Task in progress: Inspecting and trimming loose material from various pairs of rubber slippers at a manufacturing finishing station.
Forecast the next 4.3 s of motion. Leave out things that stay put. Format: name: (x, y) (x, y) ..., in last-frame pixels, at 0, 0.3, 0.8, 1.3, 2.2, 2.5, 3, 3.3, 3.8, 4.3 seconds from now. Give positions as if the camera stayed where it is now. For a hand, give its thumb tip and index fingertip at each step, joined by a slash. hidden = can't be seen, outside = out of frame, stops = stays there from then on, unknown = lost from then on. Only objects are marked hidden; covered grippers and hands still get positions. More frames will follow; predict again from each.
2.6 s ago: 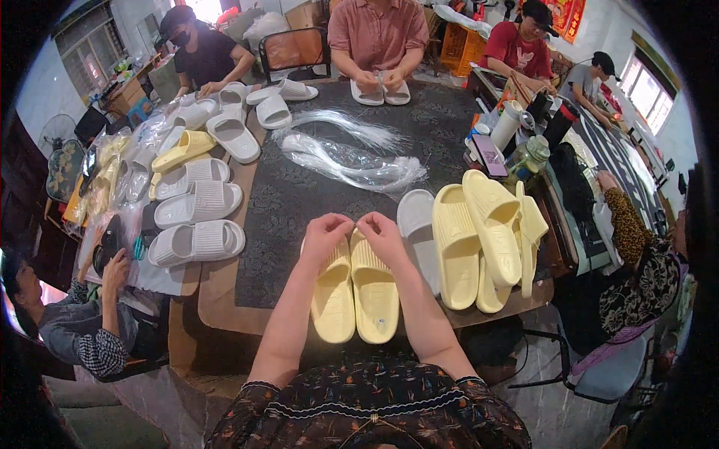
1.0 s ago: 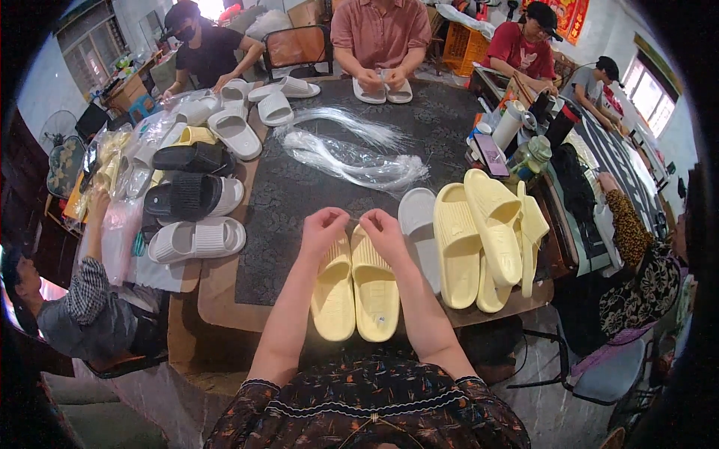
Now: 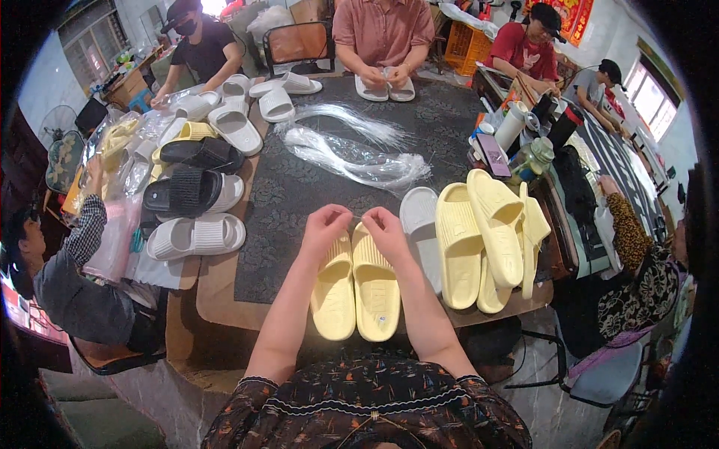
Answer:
yellow slipper (right foot): (375, 286) (375, 286) (375, 286) (375, 286) (375, 286) (375, 286) (375, 286) (375, 286) (375, 286) (377, 264)
left hand: (349, 217)/(349, 216) (353, 219)/(353, 217) (347, 217)/(347, 214) (345, 214)/(345, 213) (351, 219)/(350, 218) (352, 219)/(351, 217) (347, 215)/(347, 213) (347, 210)/(346, 210) (336, 197)/(339, 200) (255, 180)/(254, 169)
right hand: (363, 220)/(363, 220) (364, 218)/(365, 219) (363, 218)/(364, 220) (364, 218)/(365, 219) (364, 219)/(364, 220) (362, 219)/(363, 221) (366, 218)/(366, 221) (371, 215)/(371, 217) (353, 258)/(358, 257) (348, 287)/(365, 282)

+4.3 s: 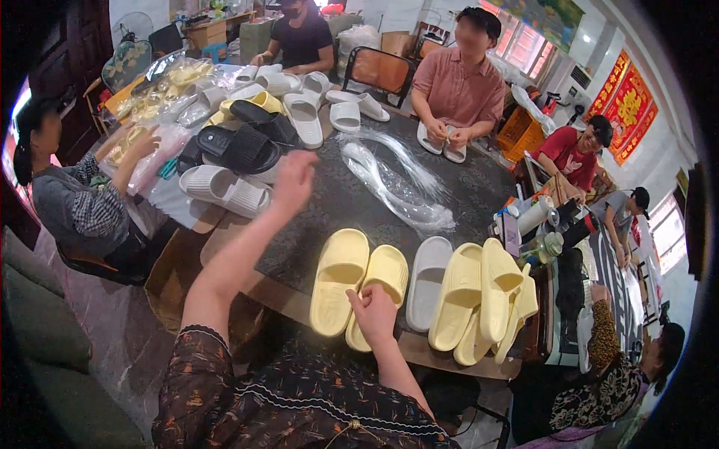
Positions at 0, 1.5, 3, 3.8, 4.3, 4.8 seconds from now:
yellow slipper (left foot): (338, 281) (541, 304) (533, 311) stops
yellow slipper (right foot): (380, 286) (552, 307) (541, 310) stops
black slipper (left foot): (265, 122) (339, 247) (333, 261) (331, 304) stops
black slipper (right foot): (238, 149) (369, 258) (360, 295) (372, 315) stops
left hand: (311, 170)/(314, 160) (337, 280)/(345, 247) (312, 258)/(320, 233) (362, 248)/(362, 242) (371, 237)/(371, 236) (378, 244)/(378, 241)
right hand: (349, 295)/(365, 297) (557, 316)/(556, 315) (368, 307)/(392, 280) (395, 270)/(397, 261) (380, 249)/(384, 249) (383, 247)/(384, 248)

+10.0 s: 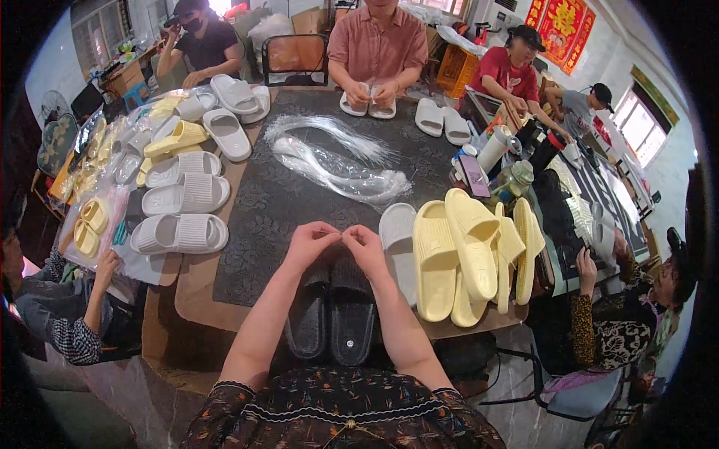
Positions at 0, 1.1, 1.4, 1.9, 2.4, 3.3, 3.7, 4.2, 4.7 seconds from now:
right hand: (344, 235)/(344, 236) (339, 237)/(339, 237) (340, 239)/(341, 238) (342, 235)/(342, 236) (341, 237)/(342, 237) (336, 253)/(334, 259) (332, 237)/(336, 235) (346, 234)/(346, 236) (340, 236)/(342, 237)

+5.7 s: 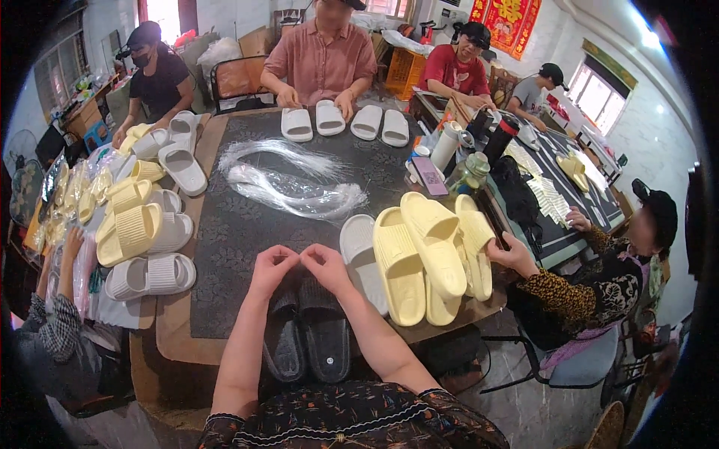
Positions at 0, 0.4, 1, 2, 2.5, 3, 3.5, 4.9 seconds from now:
thin clear plastic string: (300, 256) (299, 257) (300, 257) (298, 254) (299, 260) (299, 254) (298, 253) (285, 247)
left hand: (293, 255)/(292, 255) (293, 257)/(292, 256) (294, 256)/(294, 256) (290, 254)/(289, 254) (293, 259)/(292, 260) (290, 254)/(290, 254) (287, 252)/(287, 252) (273, 238)/(277, 240)
right hand: (303, 256)/(304, 256) (306, 256)/(307, 257) (304, 256)/(306, 259) (306, 256)/(308, 257) (302, 260)/(303, 260) (308, 254)/(309, 256) (306, 255)/(307, 256) (299, 331)/(323, 324)

